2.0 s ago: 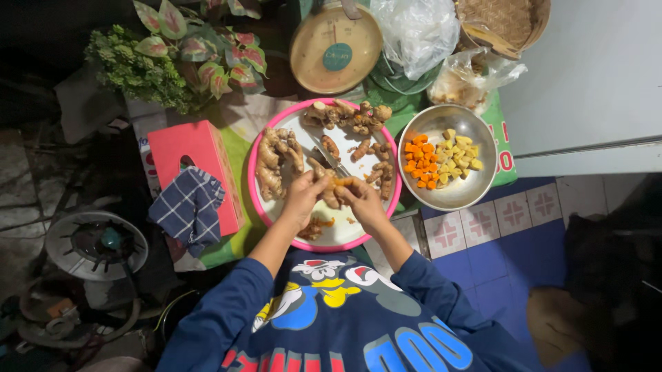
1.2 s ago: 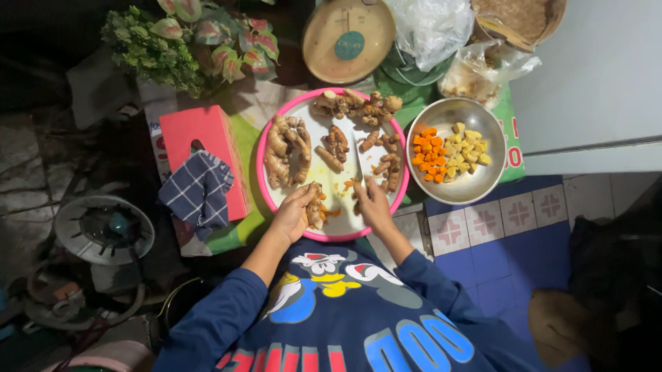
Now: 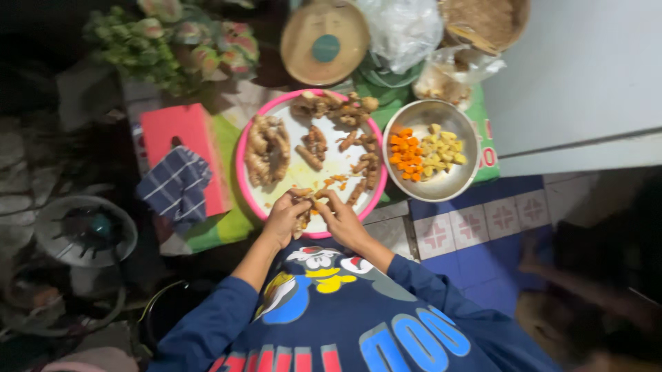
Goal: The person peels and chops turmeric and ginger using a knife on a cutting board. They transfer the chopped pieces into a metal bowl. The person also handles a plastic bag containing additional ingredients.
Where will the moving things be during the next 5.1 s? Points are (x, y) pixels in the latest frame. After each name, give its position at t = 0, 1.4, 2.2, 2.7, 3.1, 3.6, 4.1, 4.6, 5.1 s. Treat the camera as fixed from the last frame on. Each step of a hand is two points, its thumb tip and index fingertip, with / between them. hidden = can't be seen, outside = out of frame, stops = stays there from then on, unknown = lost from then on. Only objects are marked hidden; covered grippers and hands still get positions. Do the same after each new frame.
small kitchen knife: hidden (319, 206) (278, 205) (283, 207) stops
long curved turmeric root: (356, 192) (356, 192) (344, 185) hidden hidden hidden hidden hidden hidden
short turmeric root: (348, 142) (348, 142) (348, 142) (348, 142) (334, 134) stops
left hand: (308, 202)/(308, 194) (319, 223)/(315, 227) (296, 219)/(298, 227) (302, 223)/(302, 228) (305, 222)/(305, 230) (307, 223)/(307, 226) (309, 222)/(309, 230) (308, 222)/(308, 224) (306, 220)/(307, 229)
right hand: (318, 205)/(317, 198) (323, 193)/(314, 197) (352, 186)/(348, 183) (343, 140)/(334, 122) (347, 144)/(340, 131) (339, 164)/(341, 159) (363, 170)/(365, 136) (364, 166)/(360, 150) (363, 164)/(358, 152)

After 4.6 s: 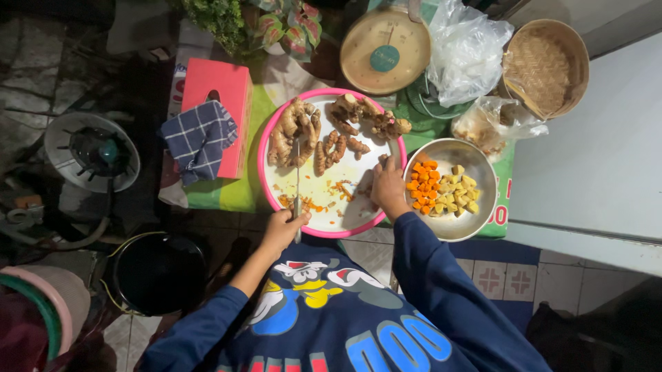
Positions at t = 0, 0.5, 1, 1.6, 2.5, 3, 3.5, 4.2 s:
small kitchen knife: (298, 193) (295, 190) (294, 190) (294, 190) (294, 188) (325, 179) (353, 149) (366, 146)
left hand: (308, 215)/(307, 217) (306, 213)/(304, 222) (306, 213)/(303, 220) (304, 211)/(302, 218) (304, 210)/(303, 217) (328, 210)/(318, 205) (311, 203)/(315, 178) (300, 206)/(300, 201)
right hand: (378, 184)/(379, 169) (377, 182)/(377, 169) (375, 147)/(377, 150) (352, 186)/(359, 178) (358, 188)/(357, 174) (333, 191)/(321, 189) (360, 169)/(364, 160) (347, 173)/(352, 155)

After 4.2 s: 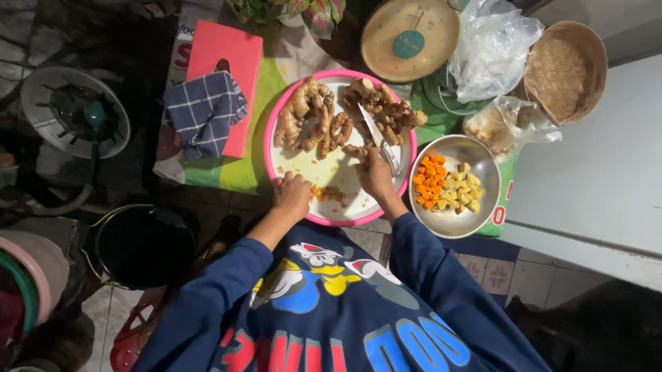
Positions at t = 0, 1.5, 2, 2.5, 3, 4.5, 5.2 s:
knobby ginger piece: (358, 154) (371, 170) stops
pile of orange peel scraps: (328, 193) (312, 191) (307, 190) (322, 200) (335, 209) (348, 212) (351, 201)
left hand: (307, 194)/(306, 189) (302, 194)/(308, 179) (284, 202)/(290, 172) (284, 200)/(278, 158) (284, 200)/(281, 161) (283, 197)/(285, 169) (280, 191)/(282, 166)
right hand: (358, 164)/(365, 146) (343, 184)/(341, 164) (322, 186)/(313, 164) (290, 184)/(282, 171) (321, 184)/(310, 175) (354, 217)/(346, 212) (347, 208)/(344, 200)

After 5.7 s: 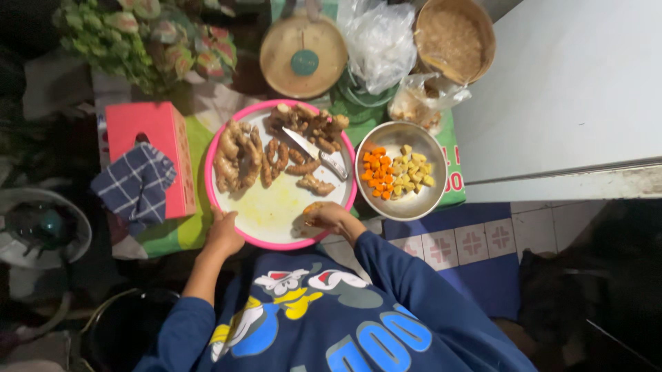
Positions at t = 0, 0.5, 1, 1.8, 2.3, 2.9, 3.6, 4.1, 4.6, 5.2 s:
pile of orange peel scraps: (311, 212) (322, 198) (432, 149) (446, 113) (438, 104) stops
small clear plastic bag of peels: (423, 100) (423, 100) (423, 100) (425, 101) (427, 113) (438, 99) stops
left hand: (238, 234)/(235, 211) (282, 180)/(280, 167) (409, 132)/(419, 116) (439, 149)/(442, 148) (442, 158)/(446, 157) (373, 162)/(370, 153) (268, 215)/(270, 205) (263, 212)/(267, 200) (252, 209)/(251, 190) (247, 208)/(253, 188)
right hand: (304, 215)/(300, 211) (329, 193)/(314, 188) (449, 141)/(438, 137) (451, 110)/(445, 109) (460, 117)/(471, 78) (448, 131)/(444, 119) (320, 213)/(309, 202) (316, 222)/(313, 213) (283, 217)/(265, 211) (317, 229)/(311, 228)

